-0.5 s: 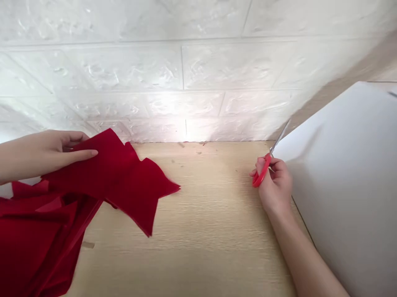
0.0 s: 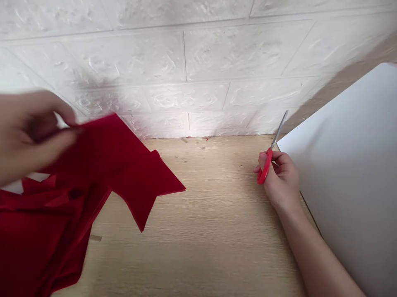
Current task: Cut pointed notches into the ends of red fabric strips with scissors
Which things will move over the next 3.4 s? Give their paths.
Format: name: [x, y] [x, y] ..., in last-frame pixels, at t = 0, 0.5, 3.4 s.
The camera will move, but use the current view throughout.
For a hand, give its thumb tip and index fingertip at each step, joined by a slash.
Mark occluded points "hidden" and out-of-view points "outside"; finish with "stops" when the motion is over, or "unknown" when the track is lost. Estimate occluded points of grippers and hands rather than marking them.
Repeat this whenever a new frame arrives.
red-handled scissors: [269, 154] [263, 154] [249, 158]
red fabric strip with notched end: hidden [124, 171] [23, 221]
right hand: [257, 151]/[262, 158] [249, 154]/[256, 159] [233, 163]/[247, 161]

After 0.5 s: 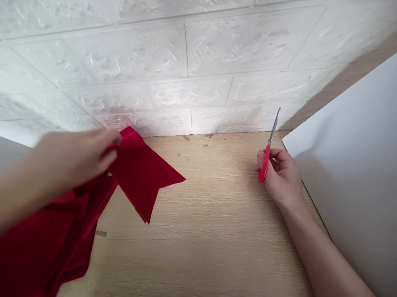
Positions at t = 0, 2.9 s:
red-handled scissors: [267, 151] [253, 155]
red fabric strip with notched end: [127, 169] [32, 218]
left hand: [118, 157]/[113, 157] [85, 230]/[65, 206]
right hand: [254, 151]/[260, 156] [236, 160]/[251, 158]

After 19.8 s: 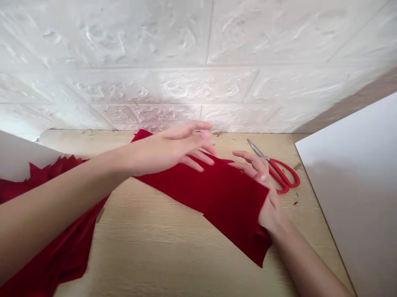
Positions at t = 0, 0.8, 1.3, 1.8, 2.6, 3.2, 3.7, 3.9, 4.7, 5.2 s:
long red fabric strip: [208, 190] [189, 171] [139, 179] [124, 166] [148, 177] [159, 157] [177, 154] [180, 150] [178, 149] [176, 148]
left hand: [213, 136]/[215, 131] [173, 163]/[172, 154] [131, 146]/[136, 162] [113, 151]/[105, 156] [182, 164]/[181, 157] [220, 161]/[215, 159] [219, 160]/[223, 158] [219, 157]/[223, 154] [222, 157]/[222, 157] [222, 157]/[223, 160]
right hand: [256, 174]/[224, 167] [238, 188]/[246, 179] [240, 183]/[239, 184] [246, 182]/[238, 190] [215, 190]/[209, 178] [233, 178]/[230, 162] [223, 183]/[220, 187] [227, 183]/[226, 188] [226, 181]/[227, 193] [225, 183]/[227, 193]

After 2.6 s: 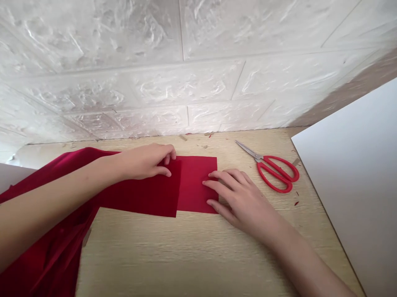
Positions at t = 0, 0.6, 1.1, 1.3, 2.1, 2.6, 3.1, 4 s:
long red fabric strip: [133, 191] [142, 169] [163, 163] [166, 158] [164, 157] [162, 156] [158, 161] [146, 180]
left hand: [171, 172]/[171, 164] [211, 166]/[206, 164] [211, 164]/[215, 161] [211, 160]/[215, 156] [215, 160]/[215, 160] [214, 160]/[216, 163] [214, 162]/[215, 165] [207, 215]/[207, 202]
right hand: [209, 198]/[202, 184] [226, 183]/[222, 167] [216, 189]/[214, 194] [221, 189]/[220, 195] [220, 187]/[222, 200] [219, 189]/[221, 200] [228, 199]/[226, 199] [218, 204]/[221, 204]

